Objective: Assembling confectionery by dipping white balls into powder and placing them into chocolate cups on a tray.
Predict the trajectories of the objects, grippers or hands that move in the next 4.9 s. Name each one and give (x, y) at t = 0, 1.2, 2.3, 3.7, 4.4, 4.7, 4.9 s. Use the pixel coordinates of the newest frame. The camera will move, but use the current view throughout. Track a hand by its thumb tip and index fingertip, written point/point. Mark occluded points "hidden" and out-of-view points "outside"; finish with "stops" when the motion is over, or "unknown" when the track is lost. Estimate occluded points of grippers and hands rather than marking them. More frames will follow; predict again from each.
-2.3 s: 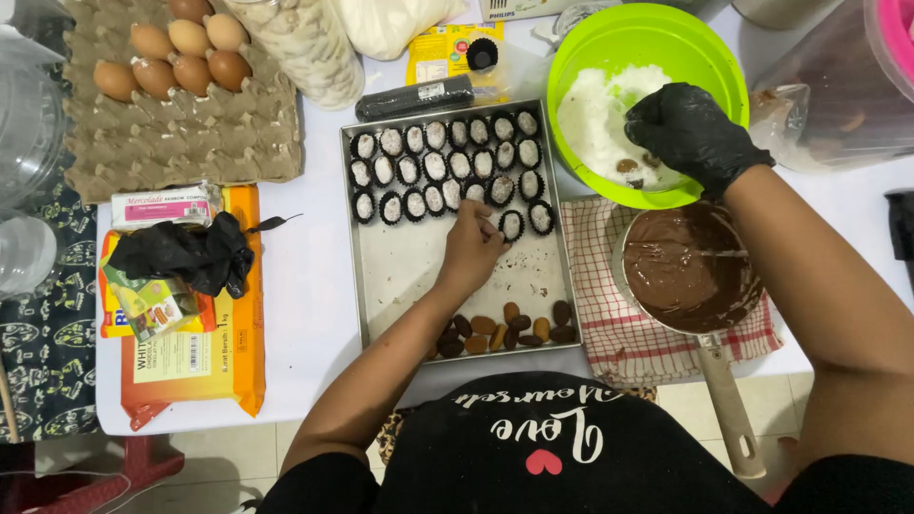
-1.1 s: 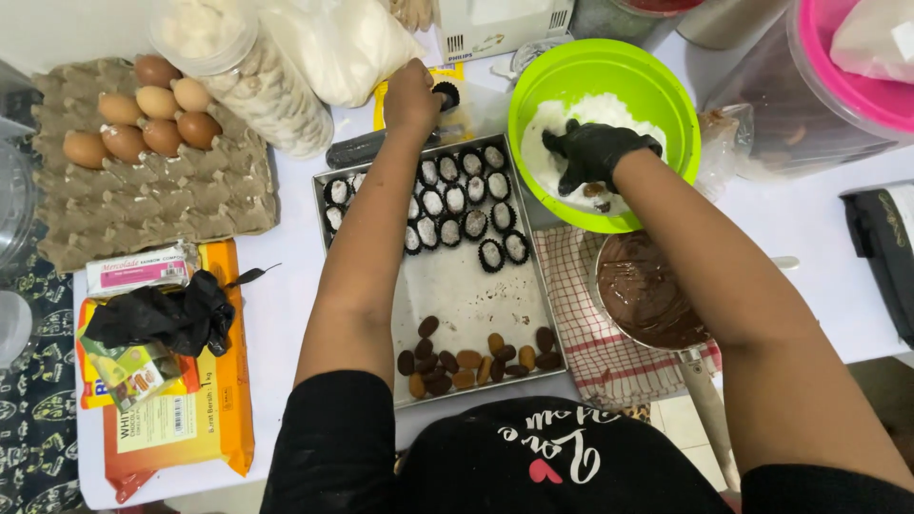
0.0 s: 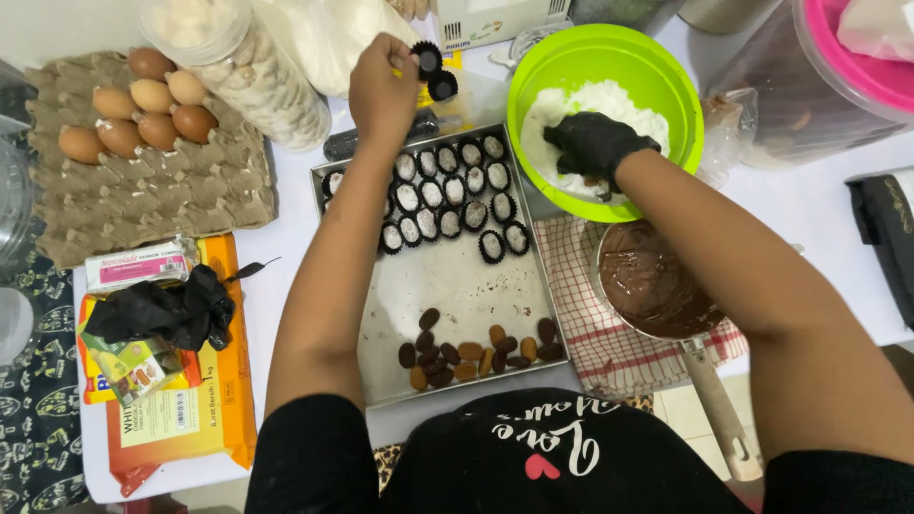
black fluted paper cup: (426, 59) (456, 234) stops
left hand: (407, 60)/(411, 64) (446, 228)/(443, 227) stops
right hand: (555, 158)/(560, 155) (578, 203)/(593, 143) (572, 190)/(568, 172) (548, 145)/(538, 141) (561, 128)/(558, 135) (538, 152)/(532, 165) (555, 139)/(572, 158)

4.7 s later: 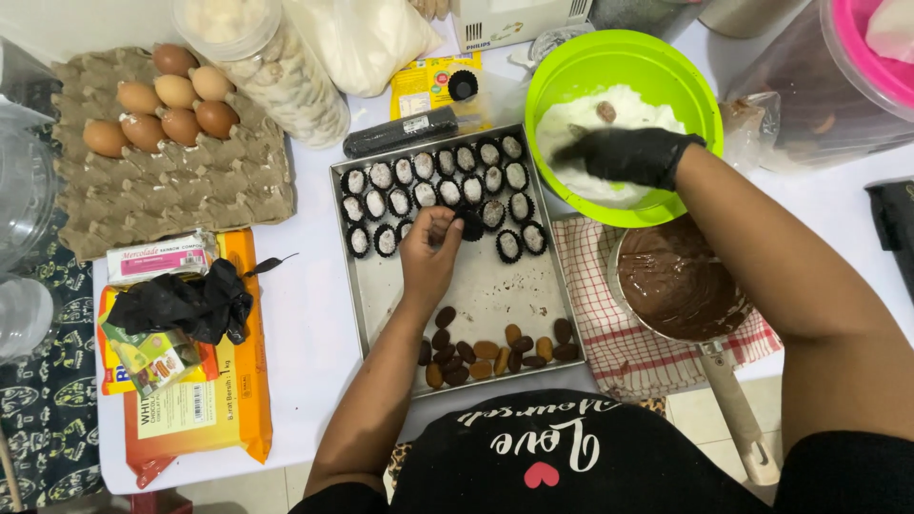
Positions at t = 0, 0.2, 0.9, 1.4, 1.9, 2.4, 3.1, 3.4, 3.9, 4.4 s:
powder-coated oval chocolate ball: hidden hidden hidden hidden (573, 133) (569, 135) (565, 138) (569, 137) (576, 118) (584, 98)
left hand: (459, 223)/(457, 220) (461, 222)/(459, 221) (460, 222)/(460, 222) (472, 235)/(461, 235) stops
right hand: (556, 149)/(548, 162) (573, 136)/(589, 155) (572, 144)/(573, 123) (587, 111)/(591, 120) (575, 103)/(566, 97) (570, 185)/(559, 148) (612, 131)/(590, 105) (571, 156)/(560, 128) (574, 110)/(581, 119) (577, 106)/(586, 83)

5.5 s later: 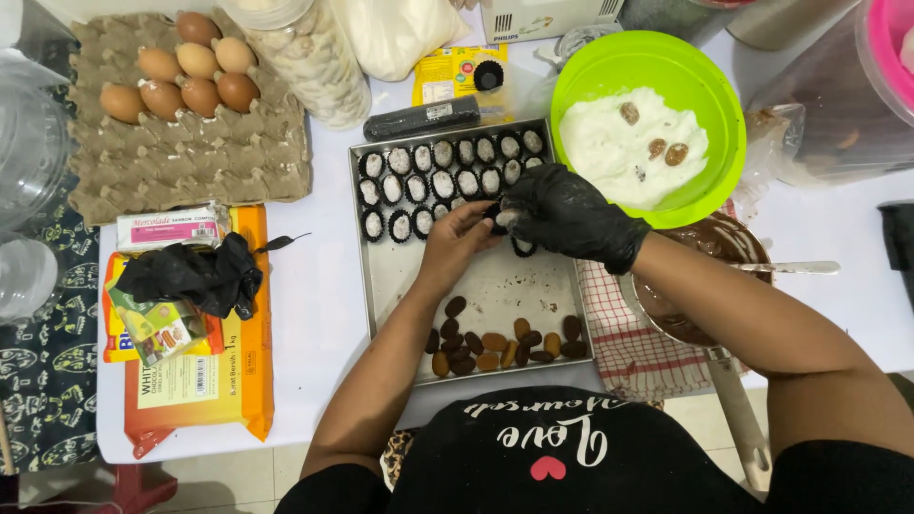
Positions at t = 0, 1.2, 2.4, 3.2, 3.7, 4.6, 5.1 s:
black fluted paper cup: (496, 220) (499, 222) (489, 248) (491, 255) (498, 242) stops
powder-coated oval chocolate ball: (507, 217) (502, 217) (489, 248) (491, 255) (498, 242) stops
powder-coated oval chocolate ball: (640, 174) (640, 174) (640, 174) (640, 174) (640, 174) (640, 174) (617, 159)
left hand: (491, 223)/(495, 204) (486, 225)/(491, 203) (478, 256)/(480, 244) (494, 275)/(481, 244) (503, 268)/(489, 236) (533, 359)/(537, 327) (532, 336)/(532, 318)
right hand: (503, 228)/(498, 192) (510, 221)/(505, 183) (580, 169)/(585, 153) (596, 154)/(604, 143) (680, 111)/(672, 93) (606, 157)/(605, 132) (595, 177)/(593, 152)

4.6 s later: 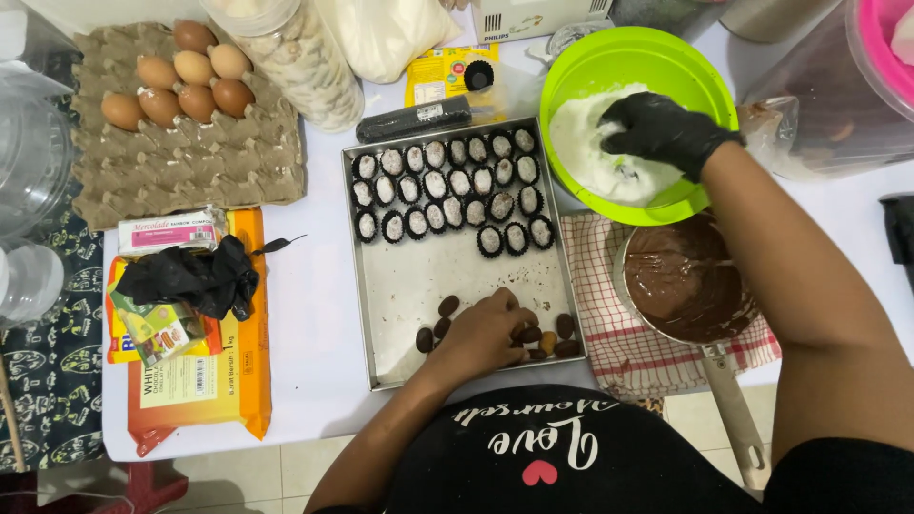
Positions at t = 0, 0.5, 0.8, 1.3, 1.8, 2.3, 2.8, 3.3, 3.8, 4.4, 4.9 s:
powder-coated oval chocolate ball: (626, 173) (607, 157) (597, 148) stops
dark brown oval cookie: (528, 334) (530, 323) (526, 317) (526, 317) (528, 318) (529, 311) (522, 301) (623, 278) (651, 285) stops
metal fork: (717, 264) (717, 264) (717, 264) (717, 264) (717, 264) (717, 264) (717, 264) (717, 264) (717, 264) (802, 266) (773, 268)
left hand: (525, 357)/(530, 325) (525, 334)/(525, 316) (522, 335)/(521, 308) (520, 326)/(523, 310) (531, 326)/(521, 316) (531, 321)/(526, 312) (529, 307)/(536, 297) (631, 287)/(634, 270) (551, 275)/(556, 266) (539, 273)/(545, 266) (534, 269)/(540, 264)
right hand: (598, 153)/(597, 129) (587, 174)/(585, 149) (620, 142)/(606, 128) (631, 131)/(636, 114) (665, 61)/(619, 109) (636, 155)/(613, 111) (619, 103)/(643, 141) (700, 117)/(691, 104) (790, 271)/(806, 248) (875, 241)/(910, 193) (833, 245)/(803, 261)

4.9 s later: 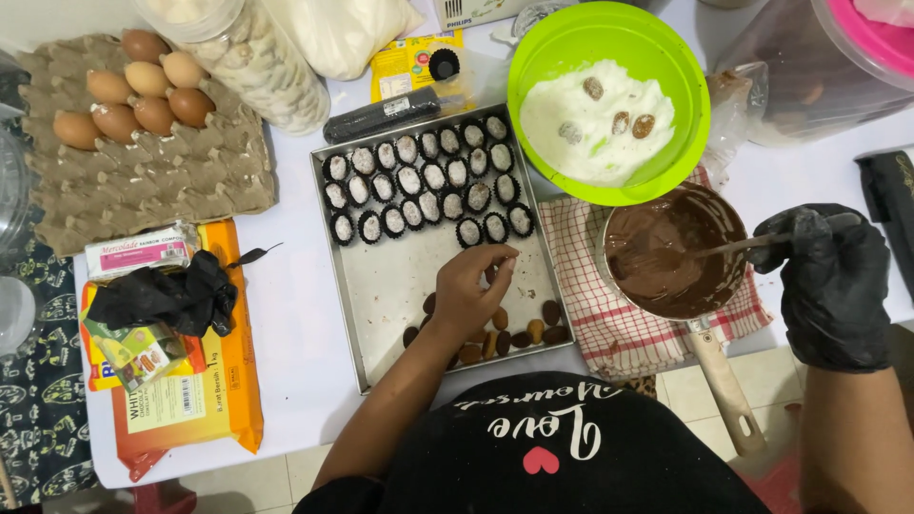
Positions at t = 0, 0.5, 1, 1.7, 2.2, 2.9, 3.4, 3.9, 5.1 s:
metal fork: (735, 246) (715, 251) (736, 239) (722, 251) (711, 250) (723, 236) (720, 227) (728, 236) (726, 229)
right hand: (804, 212)/(776, 230) (746, 226)/(732, 234) (798, 216)/(784, 228) (758, 238)/(742, 240) (739, 231)/(726, 237) (773, 209)/(758, 227) (772, 187)/(747, 213) (790, 201)/(762, 222) (785, 192)/(757, 211)

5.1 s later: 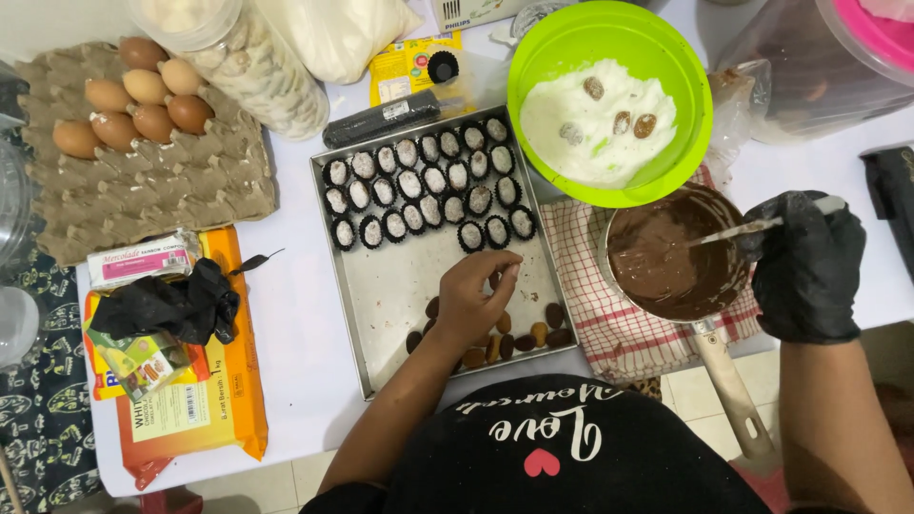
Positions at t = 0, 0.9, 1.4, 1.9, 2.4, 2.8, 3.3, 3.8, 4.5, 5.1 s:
metal fork: (728, 233) (723, 230) (726, 219) (722, 224) (721, 222) (719, 229) (718, 229) (720, 223) (743, 194) (744, 224)
right hand: (788, 195)/(759, 214) (777, 208)/(765, 219) (787, 187)/(761, 210) (789, 215)/(771, 221) (774, 215)/(764, 222) (786, 222)/(783, 236) (779, 228)/(773, 236) (780, 218)/(773, 229) (788, 177)/(768, 184) (779, 201)/(766, 214)

